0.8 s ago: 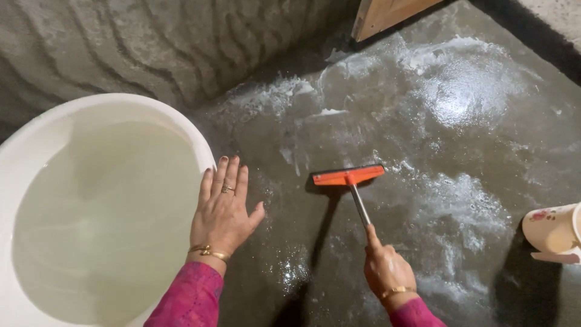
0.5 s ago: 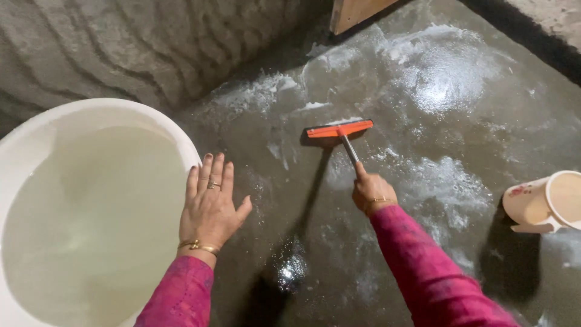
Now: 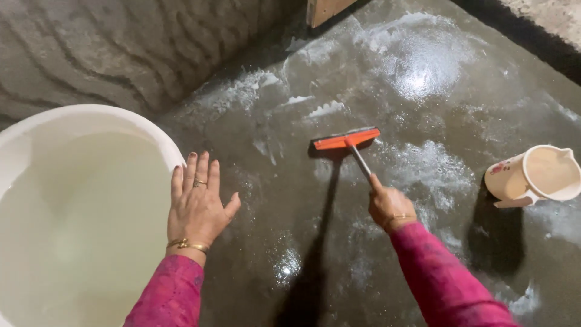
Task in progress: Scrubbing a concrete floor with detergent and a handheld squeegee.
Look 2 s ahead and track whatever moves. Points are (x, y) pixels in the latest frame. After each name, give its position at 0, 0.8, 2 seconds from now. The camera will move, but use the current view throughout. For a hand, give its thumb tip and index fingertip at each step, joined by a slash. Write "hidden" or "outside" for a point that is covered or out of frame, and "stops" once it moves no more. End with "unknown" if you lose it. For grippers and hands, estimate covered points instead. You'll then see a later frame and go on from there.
orange squeegee with metal handle: (348, 141) (322, 135) (279, 106)
right hand: (375, 195)/(375, 175) (341, 182)/(339, 163) (300, 146)/(299, 131)

